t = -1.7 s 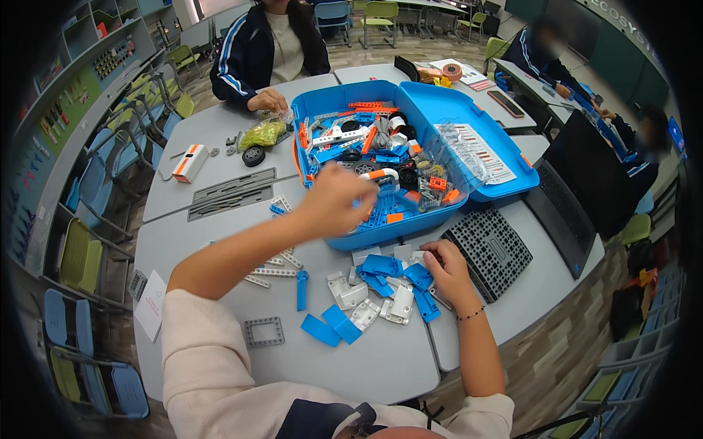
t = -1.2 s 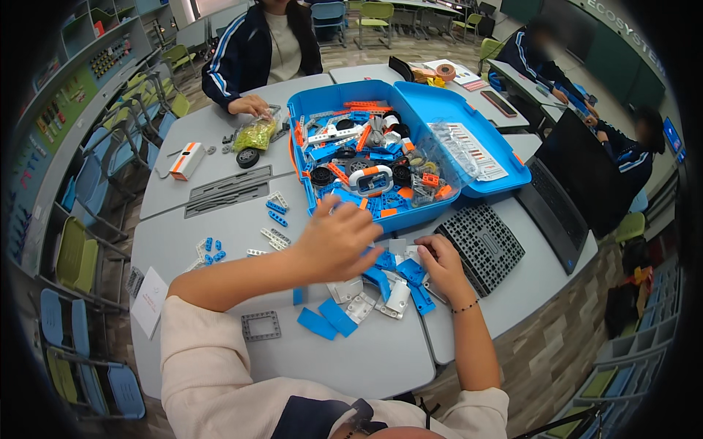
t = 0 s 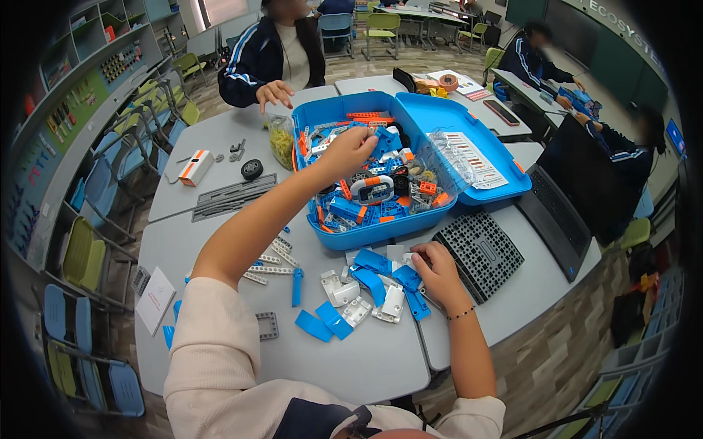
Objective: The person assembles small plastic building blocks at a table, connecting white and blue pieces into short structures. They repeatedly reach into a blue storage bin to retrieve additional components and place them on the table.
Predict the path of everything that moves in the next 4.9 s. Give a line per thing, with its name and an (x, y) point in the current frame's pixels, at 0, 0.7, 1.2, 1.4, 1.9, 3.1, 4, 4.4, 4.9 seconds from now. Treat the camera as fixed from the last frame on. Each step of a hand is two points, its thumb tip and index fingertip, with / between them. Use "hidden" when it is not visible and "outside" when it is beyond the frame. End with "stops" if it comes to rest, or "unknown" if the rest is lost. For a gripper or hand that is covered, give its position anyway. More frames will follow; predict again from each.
curved blue panel: (379, 140) (385, 257) stops
white curved panel: hidden hidden hidden hidden hidden (402, 213) (414, 264) (415, 264) (422, 264)
left hand: (377, 147)/(373, 148) (363, 195)/(356, 176) (359, 135)/(364, 124) (361, 132)/(359, 130) (387, 254)/(387, 243) (390, 223)/(382, 213) (358, 209)/(365, 190) (341, 229)/(360, 201) (373, 218)/(379, 183)
right hand: (415, 260)/(416, 254) (415, 259)/(417, 250) (415, 259)/(416, 251) (414, 260)/(415, 252) (416, 257)/(416, 251) (415, 256)/(415, 251) (404, 274)/(414, 243) (408, 276)/(417, 246) (413, 277)/(421, 249)

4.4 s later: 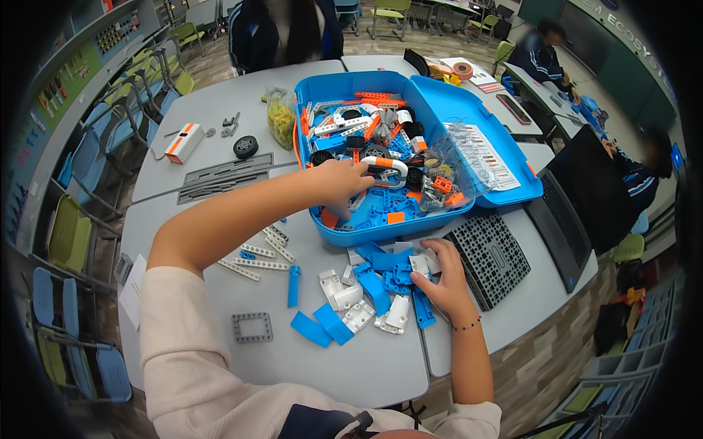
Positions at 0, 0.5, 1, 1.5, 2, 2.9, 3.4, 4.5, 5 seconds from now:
white and orange oval ring piece: (384, 171) (384, 171) (384, 171) (385, 168) (201, 215) (161, 245) stops
white instruction booklet: (133, 290) (133, 290) (133, 290) (133, 290) (133, 290) (133, 290) (141, 293) (79, 403) (205, 425)
left hand: (342, 219)/(364, 189) (381, 213)/(389, 174) (365, 193)/(378, 158) (368, 169)/(366, 161) (178, 206)/(193, 202) (137, 286)/(124, 273) (146, 311)/(140, 301) unknown
right hand: (413, 277)/(425, 245) (418, 278)/(428, 249) (417, 274)/(427, 247) (484, 246)/(489, 233) (446, 322)/(455, 302) (350, 363)/(356, 342) (312, 363)/(310, 346) outside outside

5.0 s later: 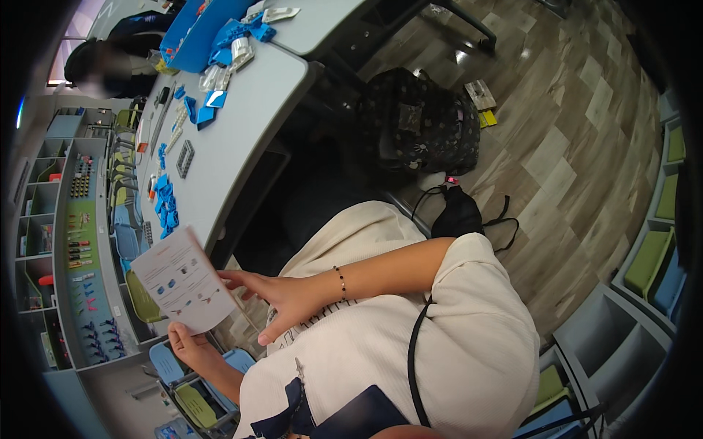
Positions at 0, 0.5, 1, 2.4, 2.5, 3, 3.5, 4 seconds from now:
white instruction booklet: (183, 281) (222, 265) (222, 271) (183, 196) (183, 196) hidden hidden hidden
left hand: (175, 326)/(179, 322) (234, 312)/(230, 316) (181, 318)/(187, 317) (312, 172)/(290, 117) (326, 152)/(306, 94) (333, 84)/(333, 47) (340, 97)/(331, 41) (349, 92)/(340, 49)
right hand: (267, 346)/(220, 275) (259, 321)/(230, 257) (260, 281)/(249, 273) (468, 145)/(463, 148) (473, 145)/(468, 148) (485, 150)/(485, 155) (481, 141)/(480, 143) (489, 147)/(496, 147)

